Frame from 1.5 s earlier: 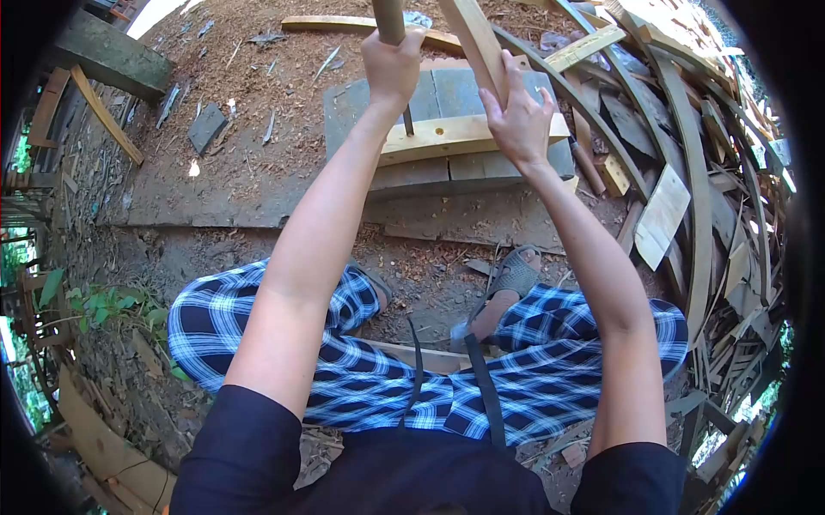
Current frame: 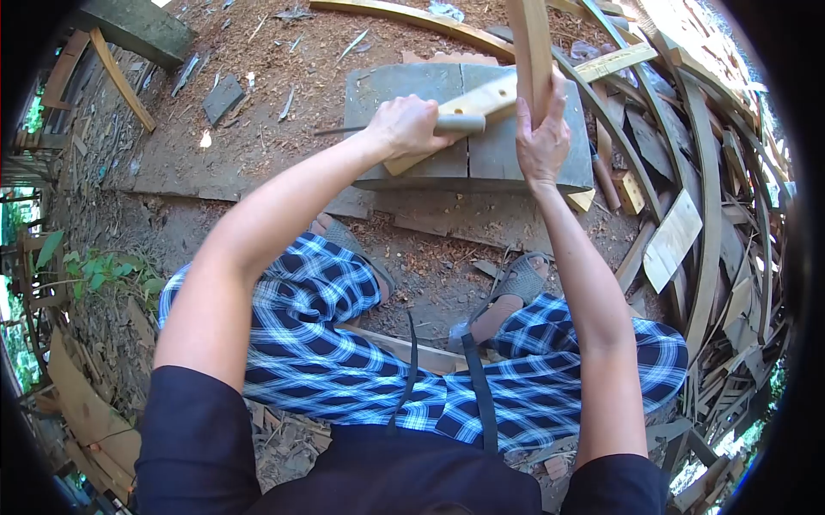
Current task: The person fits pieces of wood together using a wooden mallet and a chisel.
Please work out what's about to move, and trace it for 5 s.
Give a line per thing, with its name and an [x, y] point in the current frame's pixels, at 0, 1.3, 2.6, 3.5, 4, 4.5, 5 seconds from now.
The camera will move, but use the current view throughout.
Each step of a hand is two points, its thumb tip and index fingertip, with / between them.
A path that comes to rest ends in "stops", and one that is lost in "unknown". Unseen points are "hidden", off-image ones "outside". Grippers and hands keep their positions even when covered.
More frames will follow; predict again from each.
chisel with round wooden handle: [406, 125] [464, 60] [481, 78] [442, 46] [422, 33] [388, 98] [371, 16]
wooden block mallet: [532, 54] [485, 71] hidden [473, 55] [460, 39] [484, 50] [473, 59]
curved light wooden plank with a row of holes: [470, 111] [479, 126] [474, 104] [463, 99] [465, 100] [465, 125] [462, 126]
left hand: [448, 145]/[424, 121] [483, 7]/[469, 34] [515, 45]/[505, 66] [490, 21]/[475, 39] outside/[431, 1] [433, 87]/[411, 66] outside
right hand: [518, 98]/[555, 72] [465, 76]/[481, 39] unknown

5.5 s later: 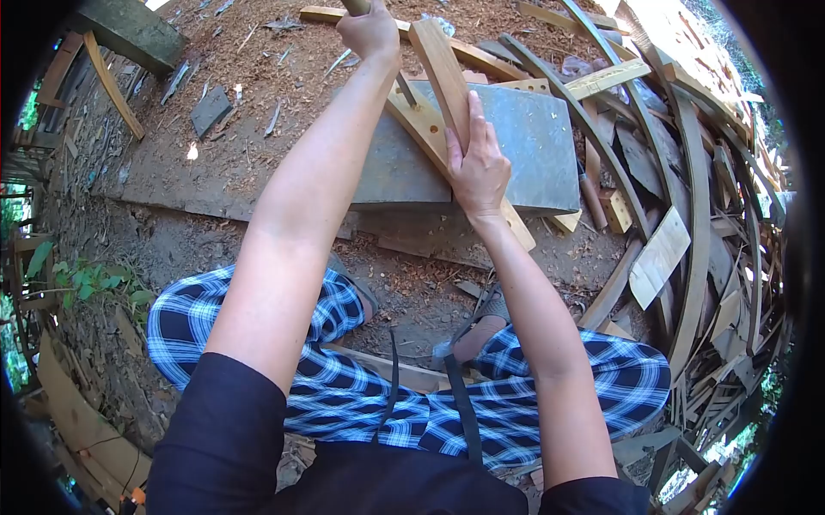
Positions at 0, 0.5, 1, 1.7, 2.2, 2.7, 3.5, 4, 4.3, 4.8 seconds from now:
chisel with round wooden handle: [379, 39] [382, 40] [394, 38] [408, 48] [395, 45] [372, 48] [390, 46] [400, 51] [386, 55] [370, 65]
wooden block mallet: [446, 82] [445, 83] [448, 78] outside [512, 36] [497, 90] [458, 87] [456, 88] [459, 86] [463, 82]
left hand: outside/[366, 8] outside/[368, 5] outside/[405, 19] [431, 14]/[429, 26] [413, 7]/[413, 28] [381, 11]/[375, 22] outside/[394, 36] [436, 19]/[408, 43] [415, 19]/[389, 43] [385, 22]/[371, 45]
right hand: [449, 132]/[476, 93] [449, 131]/[475, 92] [453, 131]/[479, 93] outside [484, 93]/[528, 57] [477, 128]/[514, 106] [457, 130]/[477, 97] [458, 128]/[478, 96] stops

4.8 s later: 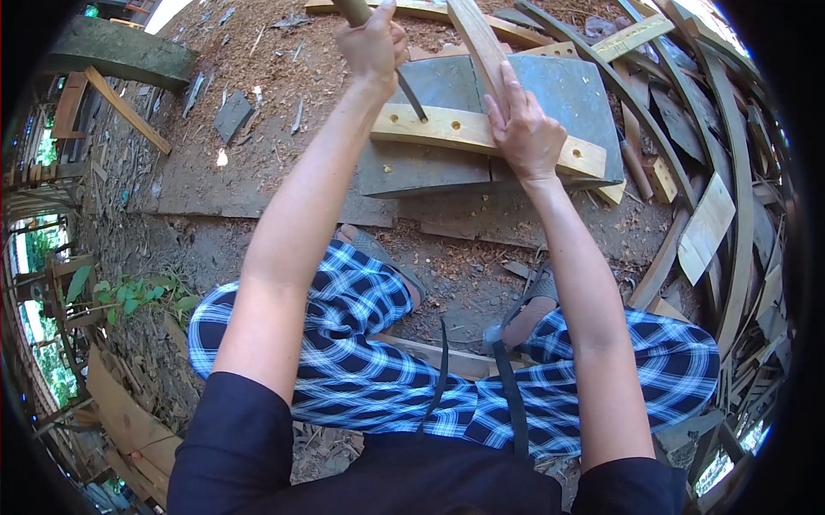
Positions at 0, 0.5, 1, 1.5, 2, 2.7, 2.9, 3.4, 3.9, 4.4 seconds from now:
chisel with round wooden handle: [382, 49] [383, 49] [428, 41] [434, 48] [420, 40] [481, 52] [469, 46] [386, 103] [375, 4] [418, 11]
wooden block mallet: [483, 54] [491, 16] outside outside [495, 15] [519, 58] [512, 28] [516, 75] [509, 117] [529, 122]
curved light wooden plank with a row of holes: [480, 133] [486, 109] [489, 110] [489, 110] [490, 112] [489, 110] [491, 112] [493, 127] [475, 138] [475, 138]
left hand: [387, 2]/[378, 29] [395, 5]/[387, 26] [450, 5]/[451, 29] [461, 13]/[459, 36] [450, 5]/[444, 29] [531, 39]/[516, 46] [520, 34]/[500, 45] [405, 112]/[431, 78] outside outside
right hand: [489, 97]/[504, 63] [496, 56]/[524, 20] unknown

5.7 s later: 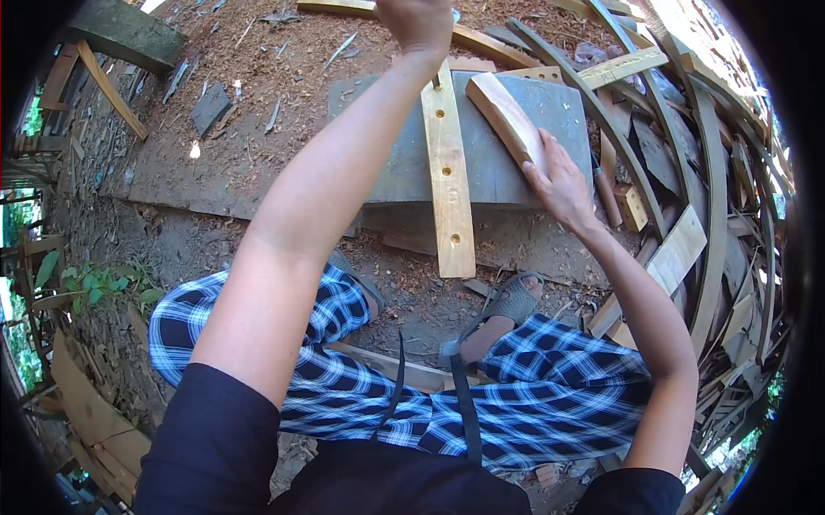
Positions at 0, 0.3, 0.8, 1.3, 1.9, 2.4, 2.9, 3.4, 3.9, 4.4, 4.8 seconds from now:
chisel with round wooden handle: [420, 23] [410, 9] [430, 20] [428, 11] [409, 20] [320, 50] [341, 39] [337, 47] [341, 57] [361, 57] [359, 61]
wooden block mallet: [509, 126] [526, 124] outside outside [472, 93] [483, 77] [473, 72] [416, 68] [480, 48] [482, 60] [483, 63]
curved light wooden plank with a row of holes: [445, 157] [445, 157] [445, 157] [445, 157] [436, 141] [428, 147] [425, 149] [420, 142] [449, 141] stops
left hand: outside outside outside outside outside [306, 6]/[303, 21] outside/[344, 4] outside/[343, 12] outside/[328, 22] outside/[359, 22] outside/[359, 24]
right hand: [527, 164]/[540, 128] [536, 161]/[552, 126] outside [541, 13]/outside [432, 145]/[496, 114] [449, 133]/[494, 97] [448, 129]/[495, 91] [441, 122]/[469, 69] [492, 104]/[516, 62] stops

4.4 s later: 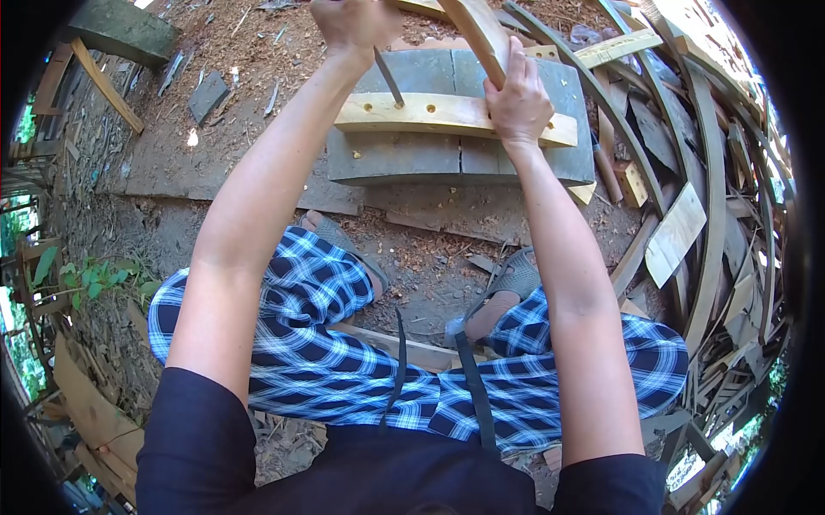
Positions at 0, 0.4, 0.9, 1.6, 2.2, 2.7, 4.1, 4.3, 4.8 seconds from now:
chisel with round wooden handle: [363, 32] [362, 35] [395, 49] [371, 31] [392, 38] [389, 29] [378, 47] [377, 72] [355, 39]
wooden block mallet: [481, 36] [482, 39] [488, 43] outside outside outside [454, 44] [454, 50] [460, 47]
left hand: outside outside/[361, 0] outside outside/[386, 1] outside/[412, 2] outside/[412, 7] outside/[380, 8] [390, 24]/[382, 31] outside
right hand: [488, 78]/[513, 39] [489, 77]/[513, 39] [490, 77]/[513, 40] [498, 39]/[519, 1] unknown

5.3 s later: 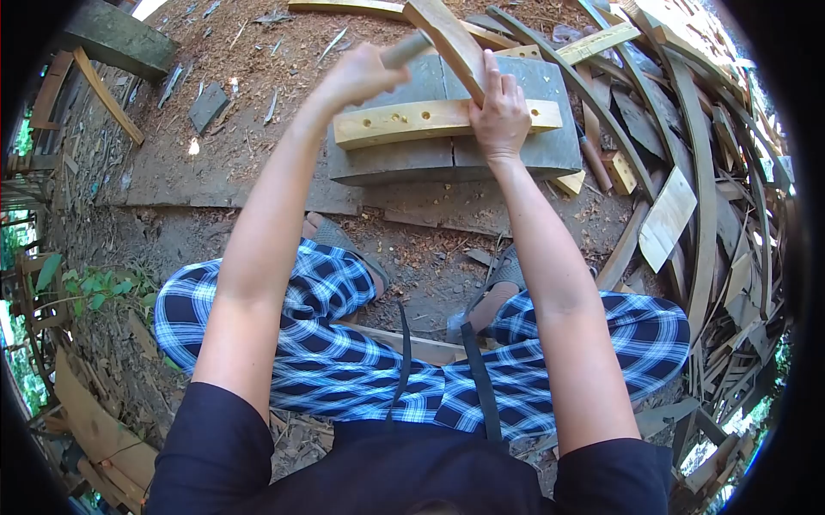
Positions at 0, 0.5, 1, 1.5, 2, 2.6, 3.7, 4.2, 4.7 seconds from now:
chisel with round wooden handle: [367, 73] [368, 105] [353, 114] [361, 20] [364, 36] [366, 27] [384, 26] [434, 17] [425, 16]
wooden block mallet: [451, 49] [451, 47] [467, 54] [488, 61] [487, 63] [486, 66] [479, 75] [484, 78] outside
curved light wooden plank with a row of holes: [447, 117] [455, 117] [461, 117] [462, 112] [463, 112] [466, 114] [468, 117] [468, 116] [479, 104]
left hand: [404, 69]/[396, 70] [409, 117]/[414, 104] [386, 129]/[397, 94] outside outside outside outside outside outside
right hand: [475, 99]/[487, 51] [474, 99]/[487, 51] [487, 102]/[501, 58] [499, 112]/[520, 73] [499, 114]/[519, 74] [496, 116]/[520, 77] [493, 131]/[516, 89] [491, 128]/[514, 83] outside

